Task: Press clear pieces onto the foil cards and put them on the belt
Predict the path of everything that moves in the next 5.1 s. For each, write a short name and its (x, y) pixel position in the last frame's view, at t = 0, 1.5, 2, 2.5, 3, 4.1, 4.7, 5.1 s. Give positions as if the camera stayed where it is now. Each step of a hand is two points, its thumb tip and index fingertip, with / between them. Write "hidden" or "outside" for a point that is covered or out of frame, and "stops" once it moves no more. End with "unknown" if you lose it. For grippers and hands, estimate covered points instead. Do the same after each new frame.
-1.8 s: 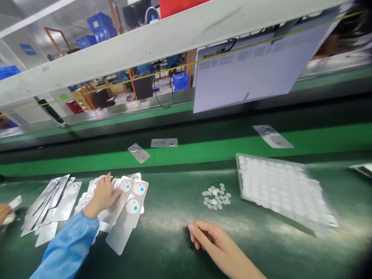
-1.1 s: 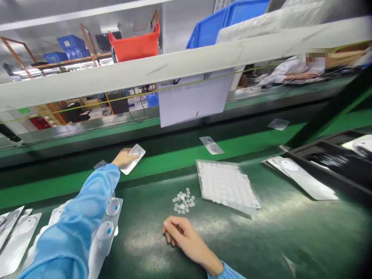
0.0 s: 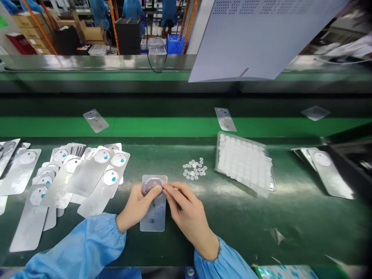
silver foil card: (153, 203) (155, 201) (154, 202) (158, 201) (163, 207) (156, 207) (157, 208) (160, 207)
small clear round piece: hidden hidden (196, 208) (179, 257) (179, 214) (167, 199) (167, 198) hidden
left hand: (163, 187)/(159, 197) (157, 178)/(164, 182) (156, 180)/(163, 182) (154, 178)/(164, 181) (161, 193)/(166, 182) (169, 205)/(153, 169) (168, 199)/(160, 176) (164, 190)/(162, 177)

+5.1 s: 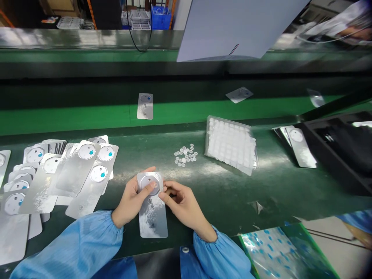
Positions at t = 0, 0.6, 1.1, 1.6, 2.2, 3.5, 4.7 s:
silver foil card: (152, 205) (131, 173) (75, 90) stops
silver foil card: (145, 106) (145, 106) (132, 100) (160, 149) (149, 192) (146, 200) (151, 201)
left hand: (156, 182)/(154, 168) (139, 151)/(137, 144) (137, 107)/(128, 101) (170, 147)/(161, 139) (155, 175)/(156, 172) (140, 174)/(143, 176) (149, 176)/(155, 183)
right hand: (157, 195)/(158, 190) (176, 190)/(168, 193) (174, 191)/(165, 195) (178, 183)/(164, 175) (152, 201)/(147, 207) (155, 183)/(151, 182) (157, 182)/(152, 182)

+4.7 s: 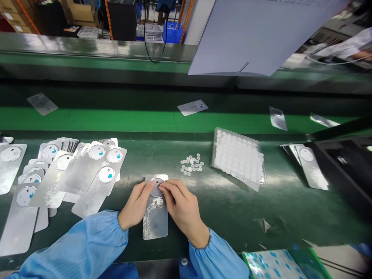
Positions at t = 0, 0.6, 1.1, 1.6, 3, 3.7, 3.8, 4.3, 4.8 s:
silver foil card: (156, 206) (148, 208) (140, 204) (131, 200) (316, 166) stops
silver foil card: (192, 107) (192, 107) (192, 107) (192, 107) (192, 107) (177, 178) (171, 184) (150, 194) (151, 198)
right hand: (164, 188)/(158, 187) (282, 222)/(275, 226) unknown

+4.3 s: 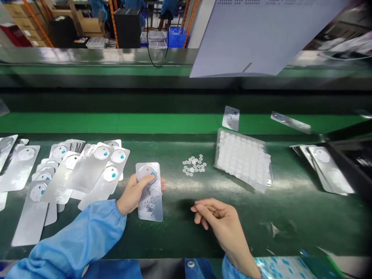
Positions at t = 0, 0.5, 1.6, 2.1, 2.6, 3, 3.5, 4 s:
silver foil card: (149, 191) (150, 194) (147, 196) (148, 196) (154, 192) (151, 194) (151, 191) (156, 198)
small clear round piece: hidden hidden hidden hidden hidden (191, 174) (185, 262) (176, 198)
left hand: (157, 175)/(159, 179) (163, 180)/(162, 190) (152, 176)/(162, 185) (148, 174)/(154, 178) (153, 172)/(163, 177) (153, 173)/(162, 177) (151, 172)/(160, 173) (163, 191)/(165, 180)
right hand: (190, 203)/(187, 206) (172, 190)/(162, 183) (163, 185)/(160, 184) (174, 185)/(172, 187) unknown

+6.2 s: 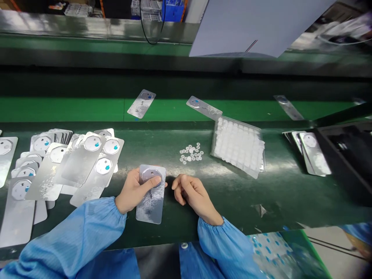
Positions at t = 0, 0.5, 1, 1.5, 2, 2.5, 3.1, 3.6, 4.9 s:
silver foil card: (151, 194) (102, 160) (6, 95) stops
silver foil card: (141, 104) (141, 104) (146, 101) (154, 180) (151, 182) (148, 183) (147, 186) (147, 187) (151, 189)
right hand: (182, 175)/(173, 191) (179, 177)/(168, 192) (180, 175)/(167, 181) (158, 188)/(165, 202) (180, 175)/(173, 175) (166, 171)/(155, 166) (161, 170)/(156, 170) (160, 172)/(157, 173) unknown

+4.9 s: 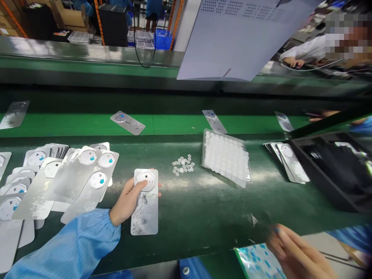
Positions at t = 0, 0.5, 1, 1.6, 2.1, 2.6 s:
silver foil card: (145, 201) (147, 203) (147, 205) (145, 202) (143, 188) (157, 143)
left hand: (151, 179)/(154, 171) (153, 183)/(157, 177) (152, 184)/(158, 184) (151, 180)/(155, 180) (145, 168)/(147, 166) (162, 131)/(156, 127)

